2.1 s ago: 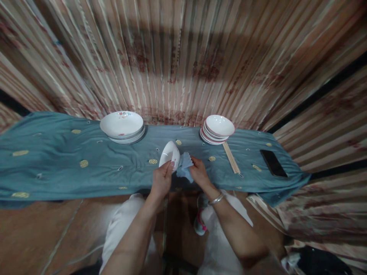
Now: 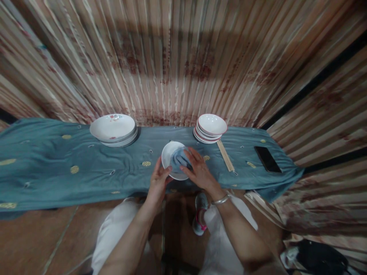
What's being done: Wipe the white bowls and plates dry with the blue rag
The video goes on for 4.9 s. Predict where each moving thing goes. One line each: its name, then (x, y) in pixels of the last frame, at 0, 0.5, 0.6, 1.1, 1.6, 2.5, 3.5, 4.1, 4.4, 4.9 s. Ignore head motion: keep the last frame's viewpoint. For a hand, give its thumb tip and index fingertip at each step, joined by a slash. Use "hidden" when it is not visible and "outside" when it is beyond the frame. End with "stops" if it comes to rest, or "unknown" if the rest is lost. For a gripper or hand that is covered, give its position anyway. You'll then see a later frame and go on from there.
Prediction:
white bowl with red flowers: (174, 160) (177, 161) (178, 161) (187, 165) (177, 161) (188, 169) (184, 164) (185, 167) (177, 161) (185, 164)
blue rag: (180, 159) (178, 167) (177, 170) (175, 158) (180, 163) (179, 160) (177, 168) (185, 160) (176, 171) (174, 166)
left hand: (172, 166)/(163, 155) (173, 167)/(161, 154) (172, 167)/(162, 155) (176, 168)/(172, 158) (173, 167)/(163, 155) (180, 170)/(175, 158) (175, 167)/(169, 156) (180, 170)/(172, 157) (173, 168)/(164, 154) (173, 166)/(169, 157)
right hand: (182, 166)/(183, 151) (185, 172)/(177, 170) (183, 175)/(175, 175) (181, 170)/(171, 158) (187, 171)/(181, 172) (183, 161)/(178, 156) (176, 173)/(172, 170) (190, 159)/(188, 157) (177, 173)/(174, 173) (173, 169)/(170, 157)

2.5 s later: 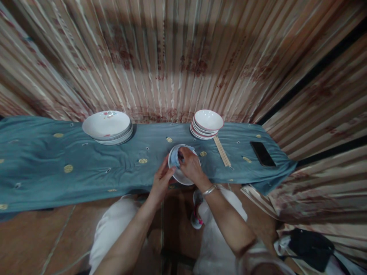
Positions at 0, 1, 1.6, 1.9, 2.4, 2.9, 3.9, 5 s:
white bowl with red flowers: (184, 165) (180, 161) (181, 163) (173, 157) (181, 160) (182, 166) (176, 159) (174, 157)
blue rag: (175, 157) (173, 165) (182, 157) (172, 168) (170, 163) (177, 150) (183, 156) (173, 171)
left hand: (176, 166)/(171, 155) (171, 164)/(165, 153) (176, 167)/(169, 154) (169, 165)/(160, 151) (169, 163)/(165, 153) (175, 166)/(171, 155) (171, 164)/(161, 152) (168, 164)/(159, 151)
right hand: (179, 158)/(175, 152) (172, 170)/(168, 166) (186, 155)/(184, 154) (174, 170)/(171, 170) (169, 166)/(165, 153) (181, 151)/(176, 143) (186, 155)/(185, 154) (176, 175)/(173, 175)

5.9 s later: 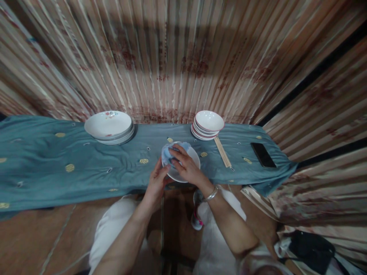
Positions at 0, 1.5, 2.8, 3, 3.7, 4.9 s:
white bowl with red flowers: (182, 163) (180, 162) (176, 157) (176, 158) (177, 158) (169, 153)
blue rag: (170, 154) (179, 149) (176, 174) (178, 161) (166, 158) (196, 157)
left hand: (171, 165)/(167, 155) (172, 165)/(165, 154) (173, 167)/(161, 151) (172, 166)/(160, 151) (169, 164)/(160, 152) (161, 159)/(155, 148)
right hand: (172, 161)/(166, 151) (184, 149)/(179, 148) (176, 174)/(174, 175) (180, 166)/(177, 168) (167, 167)/(162, 159) (198, 150)/(193, 152)

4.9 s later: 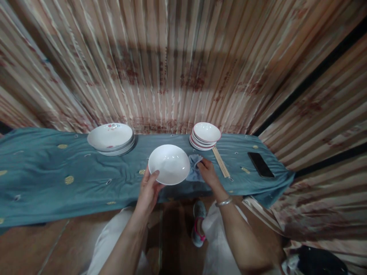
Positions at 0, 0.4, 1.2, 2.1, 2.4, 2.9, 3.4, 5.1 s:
white bowl with red flowers: (169, 164) (181, 159) (209, 134) stops
blue rag: (195, 167) (198, 176) (225, 146) (217, 144) (218, 144) (227, 142) (171, 171) (136, 149)
left hand: (161, 170)/(155, 159) (174, 163)/(168, 154) (200, 141)/(194, 130) (199, 134)/(194, 128) (199, 135)/(194, 128) (190, 138)/(185, 133) (155, 153)/(154, 151) (115, 152)/(119, 149)
right hand: (197, 161)/(192, 163) (197, 163)/(193, 162) (221, 144)/(221, 138) (218, 134)/(216, 133) (217, 134)/(216, 133) (227, 134)/(230, 130) (170, 163)/(164, 161) (134, 138)/(138, 143)

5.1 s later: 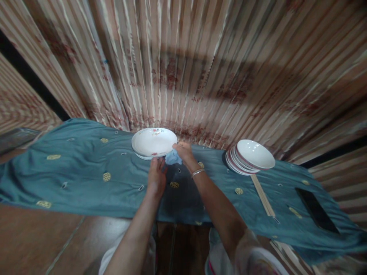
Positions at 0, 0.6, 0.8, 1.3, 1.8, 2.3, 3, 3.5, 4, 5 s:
blue rag: (173, 157) (210, 188) (226, 180) (204, 176) (207, 172) (196, 170) (201, 196) (208, 193) (206, 169) (196, 188)
white plate with flower pattern: (154, 142) (191, 162) (197, 170) (205, 182) (206, 185) (209, 185) stops
left hand: (155, 157)/(158, 155) (177, 166)/(177, 165) (184, 172)/(183, 173) (192, 177)/(191, 181) (196, 179)/(190, 169) stops
right hand: (173, 144)/(176, 151) (207, 169)/(211, 178) (227, 167)/(224, 172) (213, 177)/(209, 169) (207, 180)/(204, 170) (197, 178)/(193, 167) (201, 200)/(199, 201) (212, 195)/(210, 194) (208, 172)/(206, 168) (196, 192)/(193, 186)

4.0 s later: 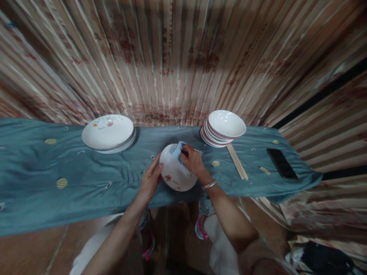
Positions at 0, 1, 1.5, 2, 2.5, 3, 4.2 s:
blue rag: (179, 151) (164, 175) (177, 185) (187, 169) (169, 162) (180, 185) (184, 154)
right hand: (182, 154)/(180, 149) (163, 178)/(162, 173) (175, 188)/(173, 185) (187, 170)/(183, 169) (169, 167)/(166, 162) (177, 188)/(174, 189) (186, 157)/(182, 149)

